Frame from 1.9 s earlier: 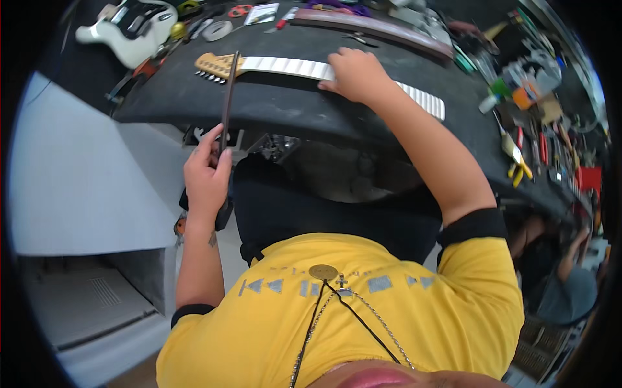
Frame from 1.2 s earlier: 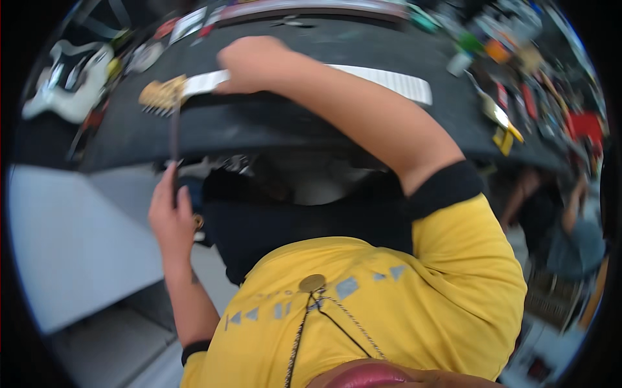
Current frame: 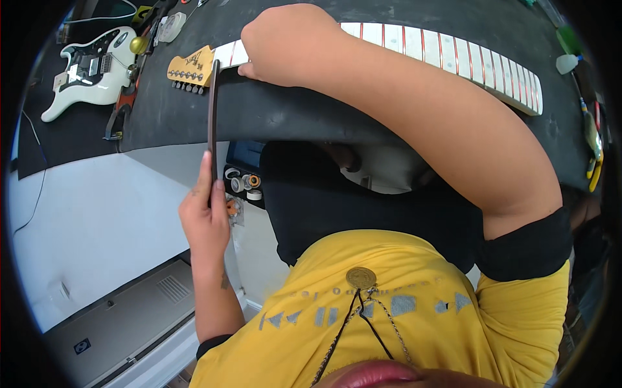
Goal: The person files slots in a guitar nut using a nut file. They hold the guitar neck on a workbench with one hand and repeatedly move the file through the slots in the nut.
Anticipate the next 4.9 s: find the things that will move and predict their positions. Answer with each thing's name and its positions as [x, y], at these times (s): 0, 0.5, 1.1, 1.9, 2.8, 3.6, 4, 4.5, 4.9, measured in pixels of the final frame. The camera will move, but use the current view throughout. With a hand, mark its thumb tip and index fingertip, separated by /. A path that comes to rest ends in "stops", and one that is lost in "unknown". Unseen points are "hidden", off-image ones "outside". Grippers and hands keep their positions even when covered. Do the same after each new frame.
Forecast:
guitar neck with taped fretboard: [348, 43] [350, 39] [347, 38] [352, 40] [350, 40] [353, 40] [354, 40] [357, 40] [362, 40]
long dark flat file: [212, 134] [221, 102] [222, 60] [220, 122] [220, 127] [204, 109] [223, 127] [224, 121] [229, 95]
left hand: [216, 181]/[207, 147] [218, 151]/[214, 113] [210, 99]/[211, 62] [220, 171]/[211, 133] [223, 178]/[215, 144] [206, 168]/[193, 133] [224, 175]/[217, 137] [229, 165]/[223, 132] [231, 143]/[226, 106]
right hand: [252, 66]/[271, 53] [253, 61]/[272, 51] [252, 53]/[263, 51] [246, 67]/[270, 51] [253, 66]/[268, 55] [250, 65]/[283, 51] [250, 66]/[285, 51] [256, 57]/[276, 49] [258, 59]/[282, 48]

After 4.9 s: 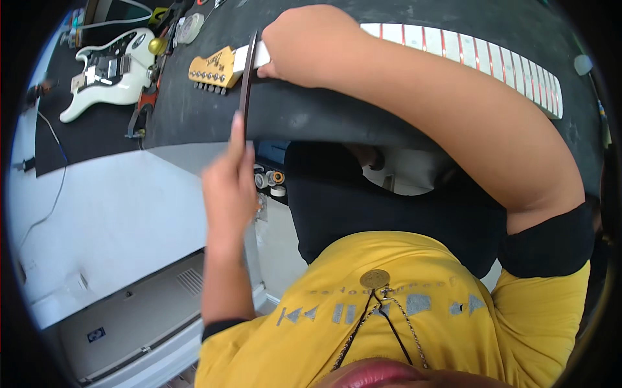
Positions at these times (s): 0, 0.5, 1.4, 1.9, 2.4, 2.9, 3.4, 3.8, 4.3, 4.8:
long dark flat file: [243, 105] [242, 130] [240, 123] [242, 140] [245, 131] [243, 115] [239, 98] [243, 124] [243, 108] [241, 97]
left hand: [248, 152]/[241, 116] [250, 176]/[240, 141] [246, 167]/[236, 131] [247, 174]/[236, 138] [251, 177]/[240, 145] [249, 167]/[237, 134] [239, 132]/[233, 100] [247, 168]/[236, 135] [246, 151]/[237, 117] [243, 128]/[234, 98]

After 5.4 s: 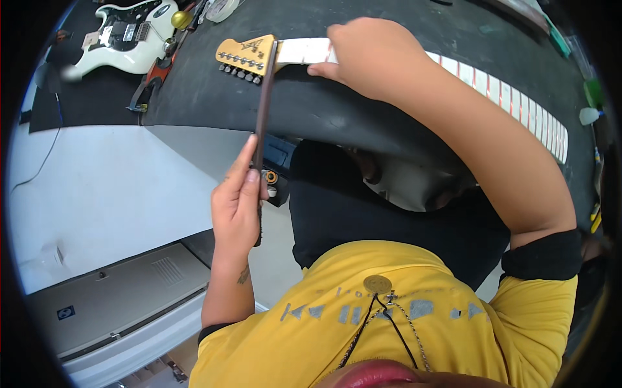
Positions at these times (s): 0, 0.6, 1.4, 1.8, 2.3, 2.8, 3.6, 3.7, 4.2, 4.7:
long dark flat file: [261, 126] [306, 64] [297, 103] [290, 123] [288, 124] [288, 127] [308, 69] [295, 123] [292, 139] [291, 139]
left hand: [254, 172]/[250, 136] [300, 95]/[298, 66] [286, 143]/[290, 108] [283, 166]/[283, 130] [281, 167]/[279, 128] [278, 170]/[280, 134] [297, 105]/[299, 72] [289, 163]/[289, 125] [281, 183]/[281, 149] [282, 180]/[284, 143]
right hand: [322, 68]/[350, 56] [321, 68]/[362, 55] [323, 70]/[360, 59] [320, 71]/[359, 60] [322, 70]/[359, 60] [324, 69]/[360, 59] [319, 73]/[362, 54] [322, 72]/[364, 52] [325, 69]/[364, 58] [317, 74]/[360, 53]

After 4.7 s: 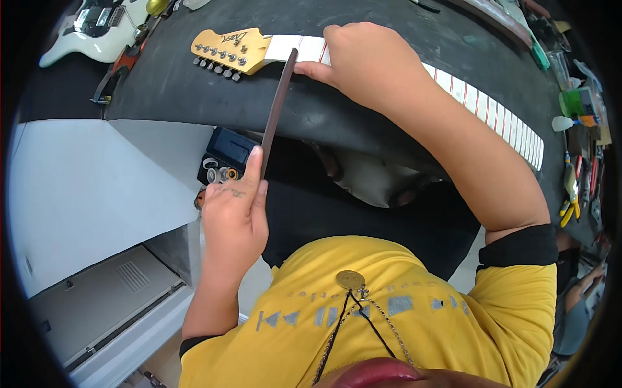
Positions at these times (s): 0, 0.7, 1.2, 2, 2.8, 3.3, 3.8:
guitar neck with taped fretboard: [385, 66] [386, 64] [384, 64] [386, 70] [399, 77] [400, 84] [395, 83]
long dark flat file: [268, 134] [259, 143] [293, 53] [151, 90] hidden hidden hidden
left hand: [257, 176]/[261, 138] [248, 193]/[250, 157] [285, 78]/[289, 51] [169, 132]/[157, 106] outside unknown
right hand: [300, 68]/[344, 51] [303, 66]/[347, 50] [298, 66]/[343, 50] [299, 75]/[335, 54] [301, 70]/[328, 60] [297, 74]/[321, 65] [311, 70]/[316, 67]

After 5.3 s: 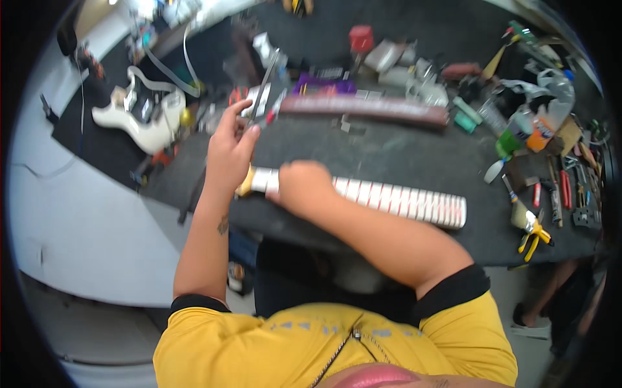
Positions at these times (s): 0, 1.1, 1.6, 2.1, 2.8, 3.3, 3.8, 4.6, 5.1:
guitar neck with taped fretboard: [348, 191] [334, 186] [331, 187] [337, 187] stops
slim gray metal file: [260, 95] [256, 211] [260, 190] [266, 189] [261, 185] [264, 196] [258, 215] [261, 206] [256, 223]
left hand: [254, 127]/[252, 102] [253, 226]/[256, 206] [256, 208]/[260, 192] [256, 212]/[258, 195] [252, 205]/[255, 187] [252, 219]/[256, 200] [251, 237]/[255, 218] [254, 226]/[258, 208] [250, 240]/[254, 221]

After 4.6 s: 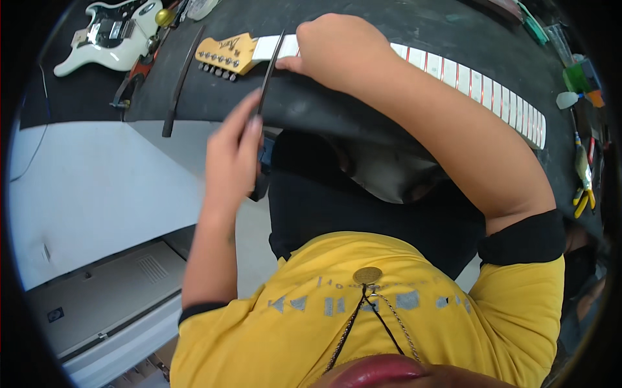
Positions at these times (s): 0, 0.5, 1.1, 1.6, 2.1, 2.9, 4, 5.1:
guitar neck with taped fretboard: [381, 56] [377, 58] [369, 54] [364, 55] [361, 55] [365, 52] stops
slim gray metal file: [266, 83] [260, 112] [238, 104] [258, 109] [259, 110] [267, 82] [268, 65] [265, 87]
left hand: [258, 116]/[261, 92] [254, 138]/[257, 110] [231, 155]/[233, 127] [248, 150]/[249, 125] [255, 152]/[253, 122] [262, 119]/[260, 88] [259, 98]/[260, 68] [262, 120]/[260, 91]

